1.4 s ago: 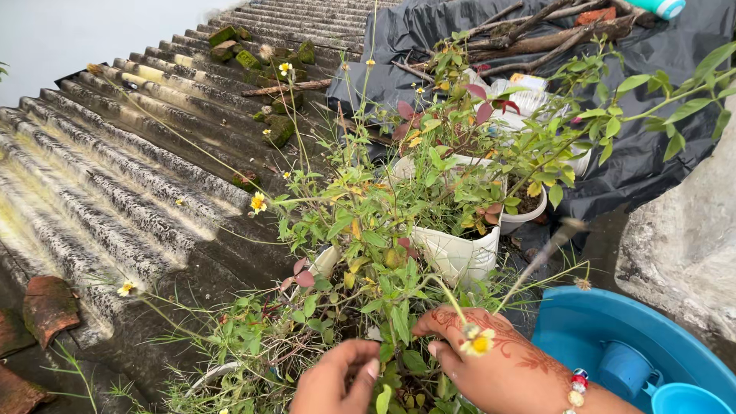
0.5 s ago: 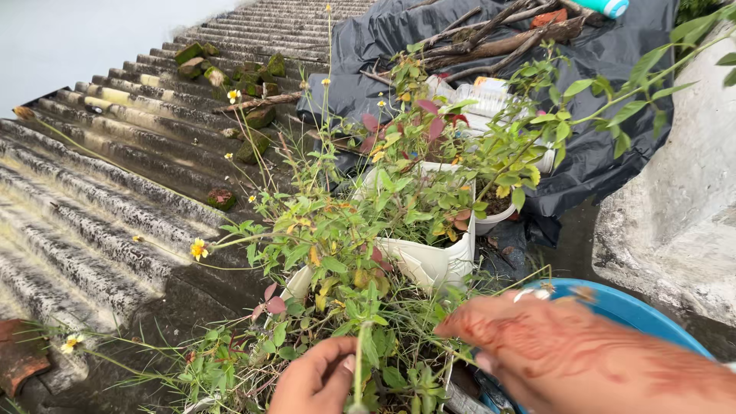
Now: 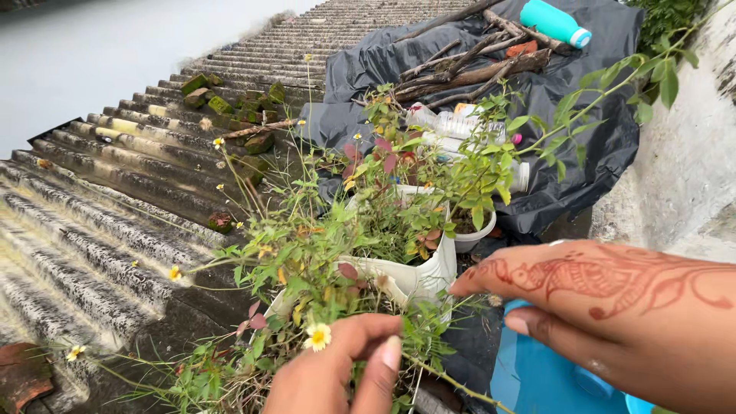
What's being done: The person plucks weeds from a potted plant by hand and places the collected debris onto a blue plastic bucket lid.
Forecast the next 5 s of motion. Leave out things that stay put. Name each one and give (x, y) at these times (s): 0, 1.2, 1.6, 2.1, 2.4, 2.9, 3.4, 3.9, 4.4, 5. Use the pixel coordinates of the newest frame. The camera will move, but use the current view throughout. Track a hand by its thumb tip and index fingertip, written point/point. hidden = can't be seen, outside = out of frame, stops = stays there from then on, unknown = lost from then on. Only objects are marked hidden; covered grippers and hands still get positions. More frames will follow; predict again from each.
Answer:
left hand: (384, 348)/(384, 326) (437, 396)/(414, 370) (447, 383)/(423, 355) (439, 351)/(418, 327) (428, 338)/(409, 317) (405, 326)/(378, 298) (393, 320)/(378, 294) (384, 338)/(364, 307) (379, 352)/(356, 323) (360, 358)/(307, 331)
right hand: (516, 323)/(462, 288) (461, 385)/(424, 372) (459, 358)/(428, 351) (441, 344)/(415, 335) (424, 323)/(407, 317) (414, 295)/(397, 297) (417, 292)/(399, 292) (393, 281)/(386, 281) (396, 321)/(378, 318) (385, 293)/(371, 289)

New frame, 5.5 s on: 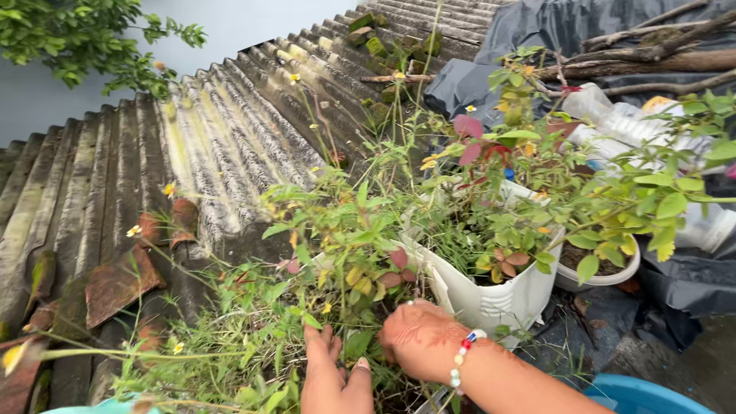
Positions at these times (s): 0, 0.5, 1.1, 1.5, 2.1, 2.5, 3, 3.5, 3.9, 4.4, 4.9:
small dark dried plant scrap: hidden hidden hidden hidden hidden hidden hidden (341, 350) outside outside hidden
left hand: (362, 359)/(303, 320) (366, 370)/(308, 321) (363, 376)/(307, 324) (369, 373)/(309, 323) (370, 372)/(312, 323) (369, 371)/(308, 326) (373, 373)/(314, 327) (347, 384)/(309, 331) outside/(185, 381) outside outside
right hand: (399, 355)/(396, 356) (392, 378)/(392, 371) (395, 380)/(393, 373) (398, 373)/(393, 366) (389, 374)/(387, 370) (384, 376)/(380, 369) (386, 370)/(390, 357) (352, 347)/(359, 340) outside outside outside

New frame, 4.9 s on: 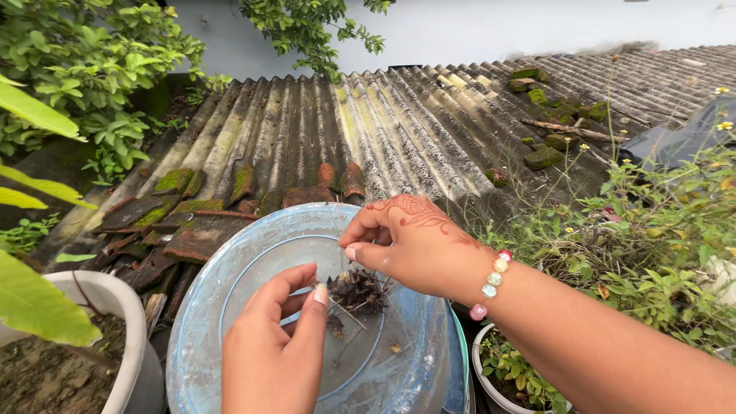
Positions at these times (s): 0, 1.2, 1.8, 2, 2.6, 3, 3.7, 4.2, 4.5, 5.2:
small green weed bit: hidden hidden hidden hidden hidden hidden hidden (734, 274) (735, 255) (516, 226)
left hand: (322, 288)/(308, 264) outside outside (730, 301)/(706, 284) (668, 316)/(651, 299) (661, 314)/(651, 298) (637, 302)/(628, 289) (711, 280)/(686, 263) (709, 266)/(687, 241) (512, 232)/(504, 201)
right hand: (351, 254)/(350, 246) outside outside (728, 305)/(706, 297) (635, 316)/(631, 309) (638, 317)/(628, 312) (669, 295)/(661, 294) outside/(725, 259) outside/(729, 243) (534, 222)/(522, 213)

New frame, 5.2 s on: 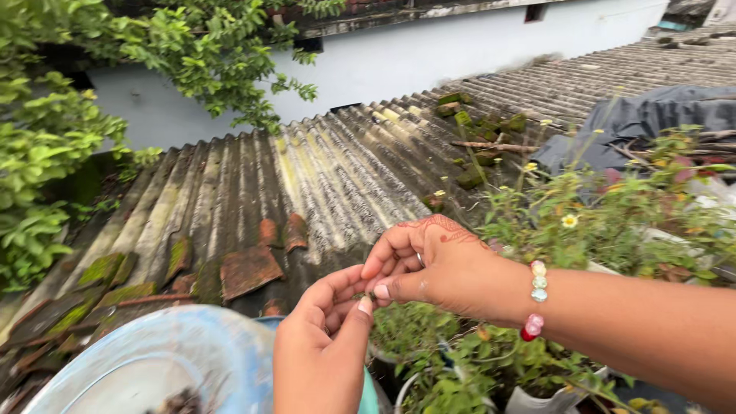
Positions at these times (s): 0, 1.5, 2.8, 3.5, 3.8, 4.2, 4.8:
left hand: (367, 302)/(364, 267) outside/(125, 394) (190, 356)/(180, 334) (535, 262)/(523, 262) (615, 256)/(592, 251) (658, 300)/(653, 292) (650, 309)/(632, 316)
right hand: (378, 293)/(371, 283) (185, 405)/(195, 358) (284, 326)/(276, 321) (561, 285)/(539, 257) (649, 288)/(620, 261) outside/(678, 297) (660, 293)/(648, 289)

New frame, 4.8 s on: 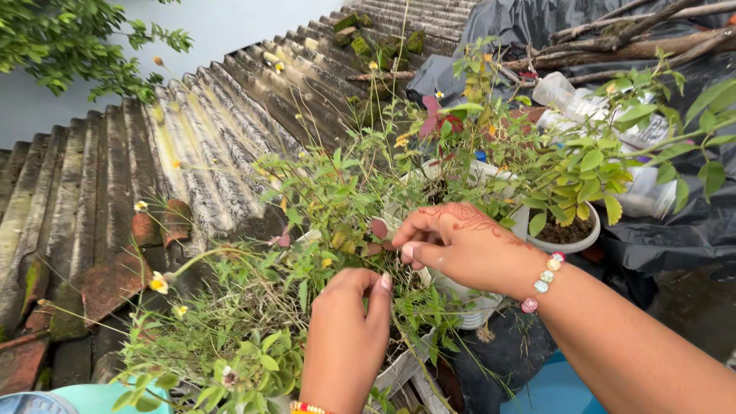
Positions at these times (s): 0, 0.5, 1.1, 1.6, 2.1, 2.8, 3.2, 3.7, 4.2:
left hand: (384, 277)/(376, 286) (374, 282)/(370, 274) (382, 315)/(378, 296) (374, 321)/(370, 301) (359, 319)/(356, 301) (322, 342)/(300, 306) (329, 345)/(316, 313) stops
right hand: (406, 252)/(402, 248) (417, 263)/(416, 260) (426, 284)/(417, 280) (424, 292)/(417, 290) (423, 285)/(412, 283) (383, 338)/(360, 341) (377, 303)/(353, 306) (390, 310)/(371, 306) (364, 327)/(345, 319)

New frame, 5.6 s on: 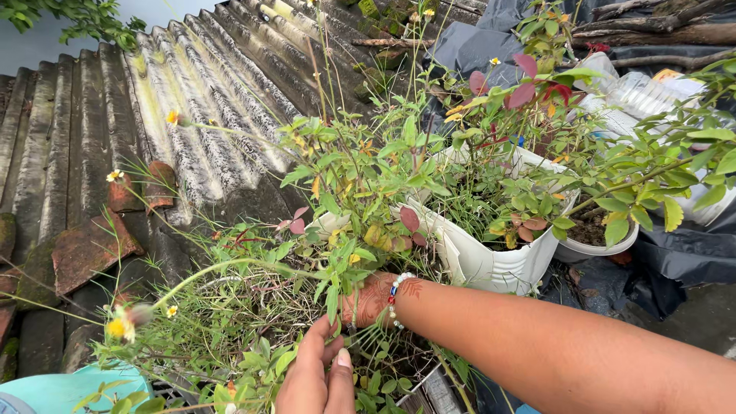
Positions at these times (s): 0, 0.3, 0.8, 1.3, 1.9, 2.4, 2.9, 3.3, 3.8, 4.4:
dark clump of dead leaves: hidden hidden hidden (405, 304) (327, 348) (336, 350) (340, 350) (339, 347) (337, 353) (339, 353)
left hand: (343, 353)/(324, 313) (346, 350)/(328, 311) (356, 341)/(335, 302) (351, 321)/(350, 324) (311, 314)/(338, 313) (326, 320)/(343, 316) (332, 320)/(346, 315) (330, 318)/(345, 314) (328, 322)/(344, 316) (331, 326)/(345, 316)
right hand: (343, 313)/(343, 309) (345, 315)/(345, 310) (381, 316)/(370, 313) (384, 338)/(384, 314) (390, 319)/(380, 317) (375, 325)/(356, 323) (358, 320)/(347, 318) (358, 322)/(348, 319) (363, 324)/(354, 320) (379, 334)/(366, 329)

